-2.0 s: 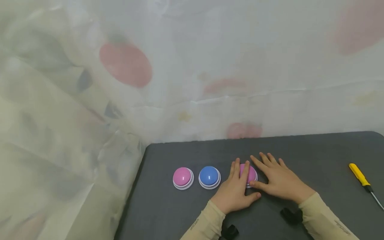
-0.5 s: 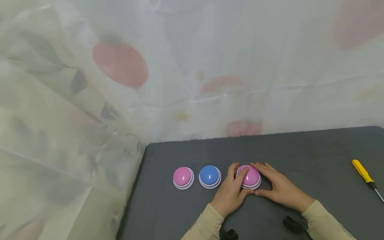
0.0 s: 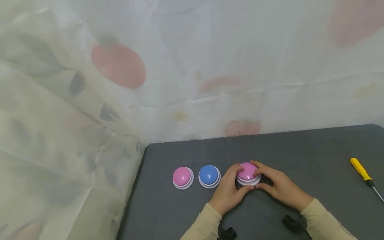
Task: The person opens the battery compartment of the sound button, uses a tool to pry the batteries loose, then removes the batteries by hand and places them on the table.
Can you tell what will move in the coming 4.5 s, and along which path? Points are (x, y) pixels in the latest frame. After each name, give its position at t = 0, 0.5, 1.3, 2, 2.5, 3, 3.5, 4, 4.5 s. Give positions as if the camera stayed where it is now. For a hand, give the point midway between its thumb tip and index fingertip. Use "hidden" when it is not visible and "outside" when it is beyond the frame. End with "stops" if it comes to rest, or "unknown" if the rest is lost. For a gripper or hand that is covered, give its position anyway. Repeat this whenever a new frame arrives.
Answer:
left hand: (246, 178) (246, 178) (245, 176) (242, 171) (240, 169) (238, 168) (238, 170) (241, 171) (245, 175)
right hand: (252, 182) (253, 179) (254, 174) (254, 172) (253, 172) (253, 171) (255, 176) (258, 180) (259, 184)

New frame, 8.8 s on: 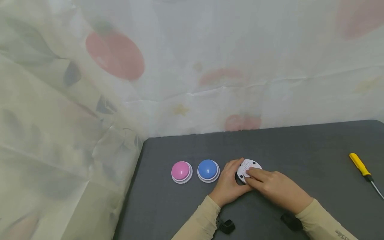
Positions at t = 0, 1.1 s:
right hand: (247, 183) (253, 172)

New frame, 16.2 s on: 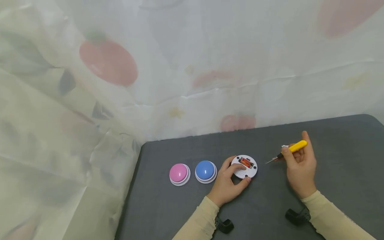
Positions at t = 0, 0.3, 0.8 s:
yellow-handled screwdriver: (290, 150) (298, 142) (328, 134)
right hand: (291, 141) (296, 137) (325, 133)

